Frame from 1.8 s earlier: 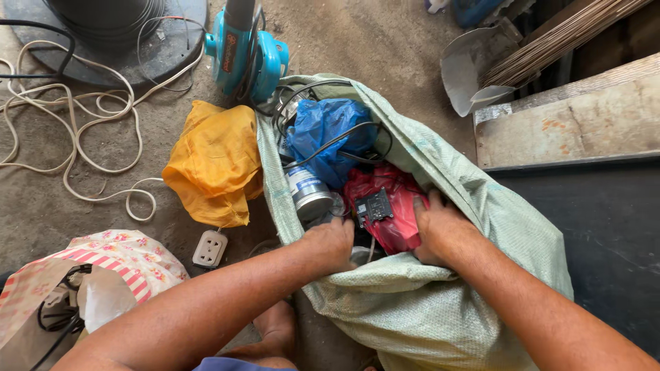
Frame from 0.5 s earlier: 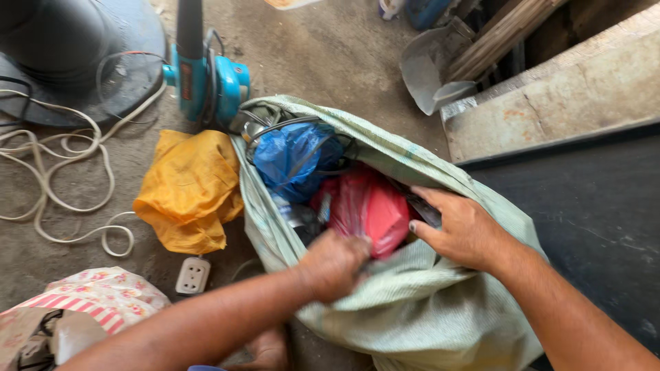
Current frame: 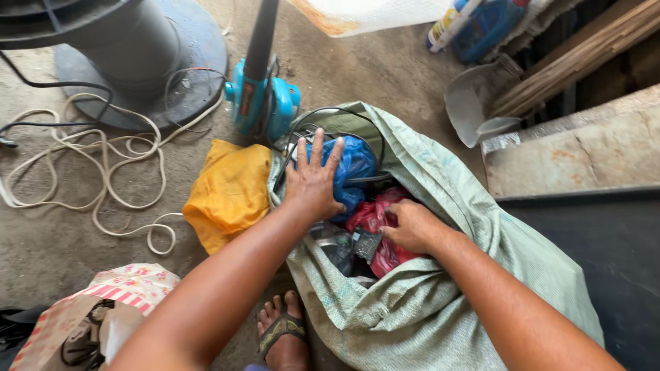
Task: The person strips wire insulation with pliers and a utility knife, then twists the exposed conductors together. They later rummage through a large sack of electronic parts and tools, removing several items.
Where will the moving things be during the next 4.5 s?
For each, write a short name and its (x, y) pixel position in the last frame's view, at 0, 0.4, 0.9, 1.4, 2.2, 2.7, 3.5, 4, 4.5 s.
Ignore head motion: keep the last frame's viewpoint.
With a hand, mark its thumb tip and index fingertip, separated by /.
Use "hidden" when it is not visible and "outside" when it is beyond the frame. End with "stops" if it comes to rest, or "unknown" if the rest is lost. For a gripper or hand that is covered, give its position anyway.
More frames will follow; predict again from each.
large pale green woven sack: (443, 273) (449, 271) (424, 258) (427, 254) (435, 265) (423, 263) (418, 259) (431, 242) (420, 247)
blue plastic bag: (345, 167) (341, 156) (347, 28) (378, 50) stops
red plastic bag of parts: (384, 229) (399, 200) (399, 200) (399, 200) (399, 200) (399, 200) (399, 200) (399, 200) (393, 215)
perforated metal power supply: hidden hidden (307, 168) (321, 167) (308, 98) stops
teal electric drill: hidden hidden (352, 170) (352, 170) (352, 170) (365, 177) (330, 132) (312, 35) (324, 54)
left hand: (343, 209)/(338, 142) (322, 150)/(319, 126) (323, 39)/(314, 1) (321, 193)/(304, 145) (340, 179)/(335, 165) (372, 196)/(344, 159) (331, 154)/(300, 132) (323, 67)/(290, 27) (380, 216)/(348, 196)
right hand: (384, 230)/(388, 211) (413, 197)/(430, 170) (427, 174)/(434, 163) (398, 202)/(408, 176) (397, 228)/(417, 182) (425, 181)/(434, 163) (430, 212)/(438, 187) (410, 227)/(413, 222) (435, 212)/(438, 210)

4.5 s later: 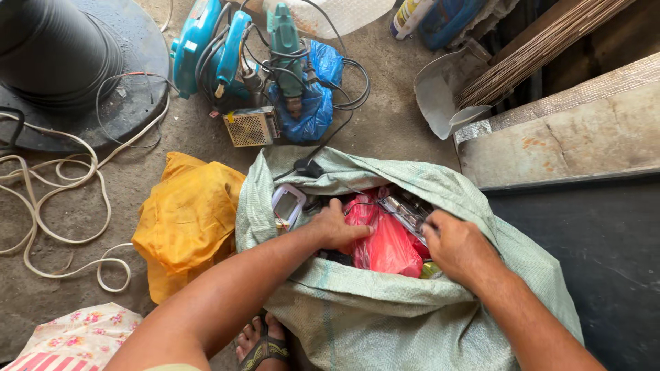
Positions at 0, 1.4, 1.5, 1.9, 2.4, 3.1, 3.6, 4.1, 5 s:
large pale green woven sack: (412, 289) (418, 284) (416, 282) (403, 274) (403, 274) (441, 288) (419, 274) (416, 272) (417, 292)
red plastic bag of parts: (382, 237) (322, 99) (323, 99) (307, 90) (321, 63) (312, 96) stops
white wrapped bundle tied with black cord: hidden (236, 91) (236, 91) (236, 91) (236, 91) (281, 100) (222, 115) stops
black rectangular speaker: hidden (347, 242) (347, 242) (347, 242) (347, 242) (347, 242) (337, 238) (295, 171) (299, 206)
yellow plastic bag of parts: (430, 270) (430, 270) (430, 270) (430, 270) (430, 270) (430, 270) (430, 270) (430, 270) (402, 250)
left hand: (368, 234)/(333, 210) (319, 56)/(297, 35) (329, 67)/(310, 35) (287, 192)/(252, 175) (319, 131)/(287, 124) (291, 125)/(274, 125) (327, 259)/(347, 203) (293, 202)/(265, 152) (320, 268)/(314, 219)
right hand: (428, 229)/(431, 224) (386, 248)/(390, 207) (384, 253)/(387, 214) (358, 222)/(367, 200) (345, 118)/(338, 110) (390, 328)/(388, 281) outside/(396, 343) (382, 360)/(393, 326) (437, 284)/(442, 249)

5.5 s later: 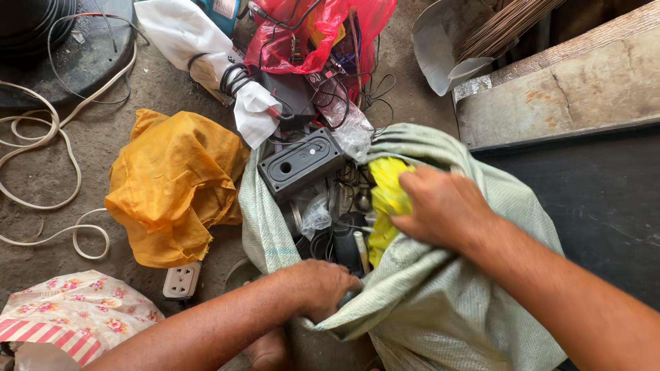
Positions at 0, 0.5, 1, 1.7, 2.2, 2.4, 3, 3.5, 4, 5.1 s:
large pale green woven sack: (423, 258) (422, 258) (413, 267) (428, 268) (427, 280) (436, 291) (415, 244) (415, 244) (435, 264) (417, 255)
yellow plastic bag of parts: (388, 206) (374, 207) (396, 198) (397, 227) (375, 254) (395, 280) outside outside (262, 59) (262, 59)
white plastic bag with orange print: hidden hidden hidden hidden hidden hidden hidden hidden (420, 273) (404, 274)
left hand: (338, 317)/(359, 286) (362, 304)/(367, 292) (413, 251)/(421, 198) (377, 290)/(374, 261) (325, 325)/(319, 321) (344, 355)/(326, 343) outside (344, 62)/outside (355, 292)/(342, 267) (368, 327)/(374, 306)
right hand: (395, 221)/(407, 192) (421, 242)/(406, 169) (474, 281)/(465, 230) (454, 224)/(471, 201) (439, 227)/(447, 213) (455, 241)/(467, 232) outside (378, 167)/(379, 112) (419, 300)/(429, 293) (428, 277)/(423, 260)

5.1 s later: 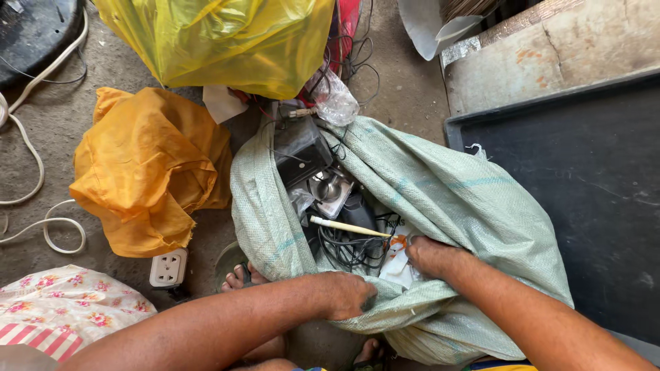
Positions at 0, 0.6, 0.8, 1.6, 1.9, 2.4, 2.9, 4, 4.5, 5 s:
large pale green woven sack: (412, 242) (387, 257) (385, 252) (395, 269) (379, 265) (386, 270) (365, 267) (365, 267) (365, 267) (371, 279)
translucent white plastic bag of cables: hidden (399, 260) (399, 260) (399, 260) (397, 225) (366, 222) (283, 170) (355, 103) (393, 69) (368, 64)
white plastic bag with orange print: (400, 260) (383, 212) (333, 181) (318, 197) (277, 213) (277, 213) (277, 213) (277, 213) (357, 187) (279, 215)
left hand: (363, 319)/(369, 295) (358, 365)/(355, 339) (359, 358)/(341, 325) (260, 197)/(260, 187) (369, 229)/(352, 205) (313, 246)/(315, 218) (293, 228)/(274, 189) (290, 42)/outside (318, 200)/(302, 193) (236, 188)/(244, 180)
right hand: (426, 261)/(420, 243) (418, 173)/(412, 173) (374, 147)/(375, 127) (473, 270)/(464, 241) (437, 268)/(447, 256) (428, 263)/(448, 215) (357, 195)/(368, 149) unknown

